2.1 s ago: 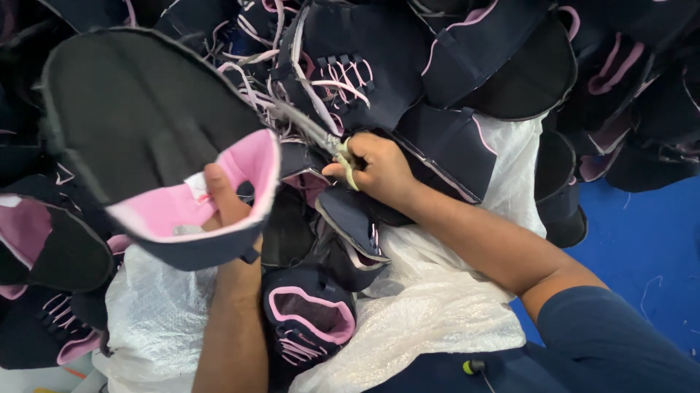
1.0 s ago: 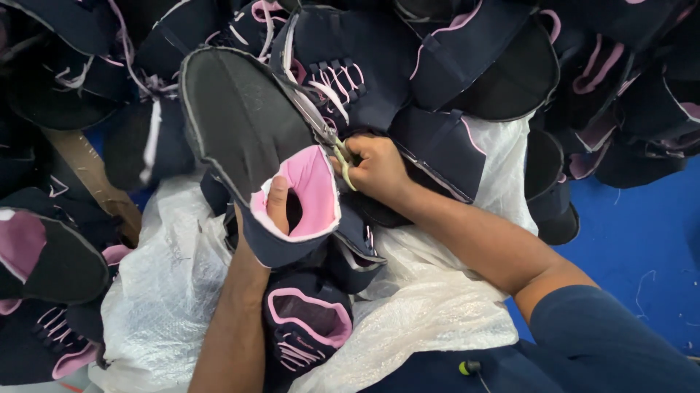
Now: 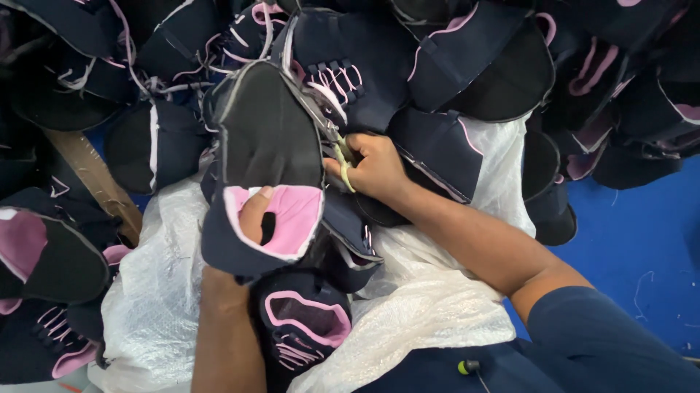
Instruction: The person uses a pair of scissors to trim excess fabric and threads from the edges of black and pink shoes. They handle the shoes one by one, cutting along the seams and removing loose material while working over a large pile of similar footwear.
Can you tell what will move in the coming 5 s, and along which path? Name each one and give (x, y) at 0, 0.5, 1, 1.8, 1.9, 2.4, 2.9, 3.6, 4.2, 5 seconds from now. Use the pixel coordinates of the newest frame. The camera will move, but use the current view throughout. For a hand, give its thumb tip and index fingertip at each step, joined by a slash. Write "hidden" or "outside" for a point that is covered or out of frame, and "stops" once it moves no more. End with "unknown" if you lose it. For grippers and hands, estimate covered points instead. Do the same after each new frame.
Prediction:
metal scissors with pale yellow handles: (332, 136) (333, 138) (336, 130) (332, 138) (335, 138) (348, 145) (346, 164) (332, 144) (315, 171) (324, 144)
navy shoe upper with pink lining: (266, 172) (219, 162) (233, 160) (265, 154) (268, 153) (232, 166) (236, 170) (235, 220) (251, 220) (254, 207)
left hand: (268, 198)/(265, 192) (226, 193)/(227, 198) (244, 190)/(248, 192) (269, 177)/(277, 179) (281, 177)/(286, 176) (240, 189)/(219, 177) (212, 175)/(214, 182) (205, 212)/(167, 181) (193, 181)/(193, 185) (219, 162)/(173, 155)

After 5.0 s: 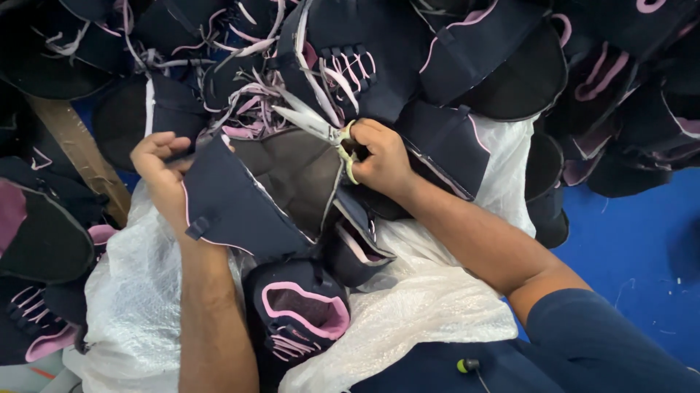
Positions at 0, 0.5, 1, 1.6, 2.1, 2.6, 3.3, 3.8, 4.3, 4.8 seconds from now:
metal scissors with pale yellow handles: (335, 135) (337, 136) (316, 162) (336, 130) (330, 127) (326, 131) (324, 132) (337, 133) (340, 132) (334, 131)
navy shoe upper with pink lining: (260, 194) (267, 204) (273, 209) (272, 205) (74, 108) hidden hidden hidden hidden hidden
navy shoe upper with pink lining: (148, 112) (148, 112) (148, 112) (148, 112) (148, 112) (148, 112) (107, 40) (197, 70) (237, 141) (256, 142)
left hand: (227, 146)/(179, 134) (245, 178)/(245, 166) (213, 153)/(217, 157) (202, 158)/(204, 155) (109, 163)/(105, 148) (221, 124)/(194, 90) (187, 136)/(168, 120) (255, 154)/(248, 133) (190, 157)/(195, 168) (204, 156)/(205, 166)
right hand: (345, 155)/(348, 143) (341, 155)/(349, 146) (338, 167)/(341, 146) (325, 158)/(352, 153) (326, 160)/(352, 153) (324, 164)/(349, 155) (322, 164)/(350, 155) (326, 160)/(349, 152) (327, 158)/(346, 151) (336, 158)/(347, 151)

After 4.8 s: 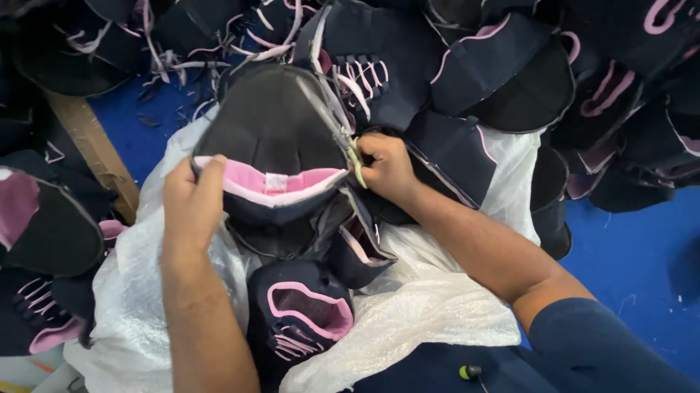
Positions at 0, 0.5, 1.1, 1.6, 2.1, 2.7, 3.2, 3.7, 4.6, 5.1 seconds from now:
metal scissors with pale yellow handles: (343, 140) (349, 139) (336, 149) (323, 168) (356, 148) (344, 151) (357, 140) (348, 157) (328, 173) (329, 175)
navy shoe upper with pink lining: (271, 147) (240, 80) (291, 103) (271, 109) (303, 155) (336, 220) (335, 217) (270, 263) (268, 235) (264, 230)
left hand: (216, 159)/(217, 169) (253, 156)/(226, 125) (288, 151)/(262, 127) (270, 151)/(281, 158) (247, 157)/(274, 148) (325, 197)/(328, 157) (329, 201)/(332, 154) (254, 189)/(248, 166) (251, 169)/(238, 158) (264, 166)/(262, 157)
right hand: (345, 165)/(356, 159) (335, 168)/(349, 156) (330, 179)/(349, 165) (329, 184)/(348, 173) (355, 185)/(336, 153) (339, 182)/(336, 171) (348, 173)/(349, 167) (340, 189)/(357, 168) (331, 191)/(356, 179) (333, 196)/(355, 186)

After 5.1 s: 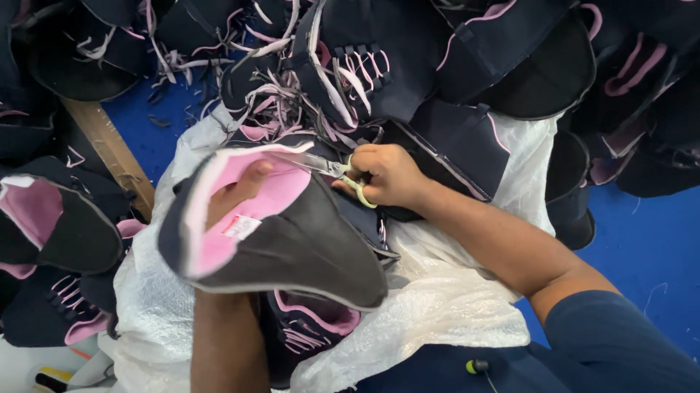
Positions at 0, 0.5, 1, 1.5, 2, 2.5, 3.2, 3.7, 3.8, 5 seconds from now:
metal scissors with pale yellow handles: (332, 168) (338, 175) (344, 177) (339, 158) (333, 164) (331, 159) (333, 157) (355, 177) (357, 180) (333, 162)
navy shoe upper with pink lining: (268, 226) (292, 240) (270, 237) (263, 211) (275, 205) (252, 188) (229, 180) (310, 141) (294, 134) (266, 202)
left hand: (264, 163)/(263, 152) (281, 174)/(279, 166) (302, 185)/(300, 178) (317, 187)/(316, 185) (311, 183)/(311, 182) (308, 186)/(301, 174) (301, 183)/(304, 170) (279, 147)/(228, 121) (283, 146)/(200, 113) (242, 152)/(250, 153)
right hand: (337, 189)/(359, 178) (342, 197)/(359, 174) (339, 196)/(360, 177) (338, 187)/(352, 174) (339, 190)/(358, 171) (336, 191)/(353, 164) (336, 193)/(356, 175) (347, 179)/(357, 172) (348, 180)/(362, 174) (337, 187)/(359, 181)

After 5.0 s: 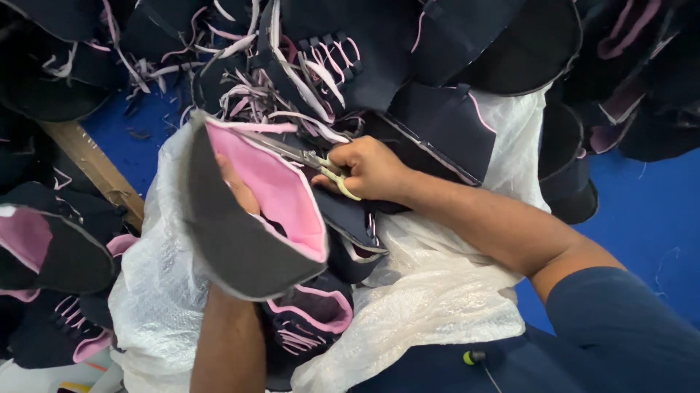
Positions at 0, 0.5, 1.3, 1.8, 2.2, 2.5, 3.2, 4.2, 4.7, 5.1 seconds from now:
navy shoe upper with pink lining: (249, 207) (140, 180) (160, 194) (108, 164) (192, 130) (120, 191) (256, 226) (237, 214) (240, 219) (246, 196)
left hand: (219, 159)/(228, 159) (195, 167)/(211, 148) (248, 164)/(262, 146) (183, 152)/(223, 143) (232, 141)/(262, 139) (216, 146)/(222, 129) (176, 205)/(171, 181) (166, 183)/(183, 178) (183, 172)/(197, 162) (189, 164)/(205, 154)
right hand: (318, 186)/(341, 177) (318, 190)/(336, 176) (319, 180)/(341, 172) (315, 199)/(329, 164) (316, 194)/(331, 159) (319, 184)/(345, 161) (320, 186)/(337, 154) (317, 186)/(340, 160) (322, 180)/(345, 170) (318, 191)/(340, 163)

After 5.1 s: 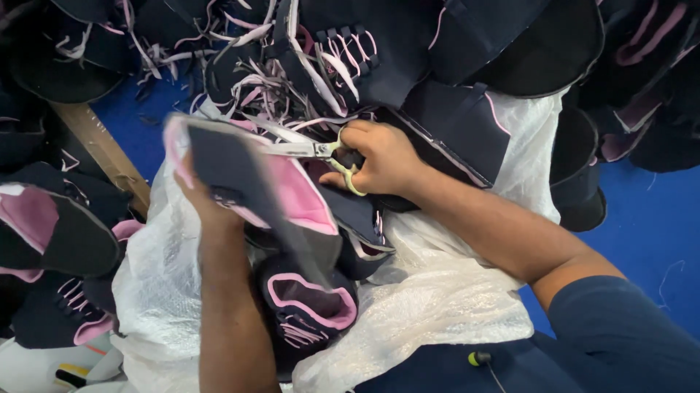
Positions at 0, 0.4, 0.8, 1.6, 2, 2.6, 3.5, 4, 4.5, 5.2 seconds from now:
metal scissors with pale yellow handles: (322, 150) (328, 140) (345, 113) (333, 113) (330, 143) (323, 125) (337, 111) (340, 112) (323, 121) (337, 108)
navy shoe upper with pink lining: (252, 186) (134, 169) (208, 117) (215, 102) (91, 148) (186, 120) (240, 126) (272, 141) (250, 145) (251, 134)
left hand: (196, 150)/(213, 141) (219, 143)/(251, 126) (284, 168)/(296, 153) (262, 166)/(260, 156) (199, 146)/(191, 133) (221, 148)/(230, 132) (322, 170)/(332, 154) (321, 177)/(302, 145) (284, 219)/(284, 189) (276, 199)/(278, 194)
right hand: (326, 184)/(350, 157) (327, 171)/(351, 158) (335, 155)/(334, 145) (332, 153)/(336, 156) (345, 186)/(349, 176) (325, 175)/(335, 156) (340, 149)/(351, 148) (339, 150)/(350, 140) (338, 170)/(342, 133) (345, 159)/(360, 135)

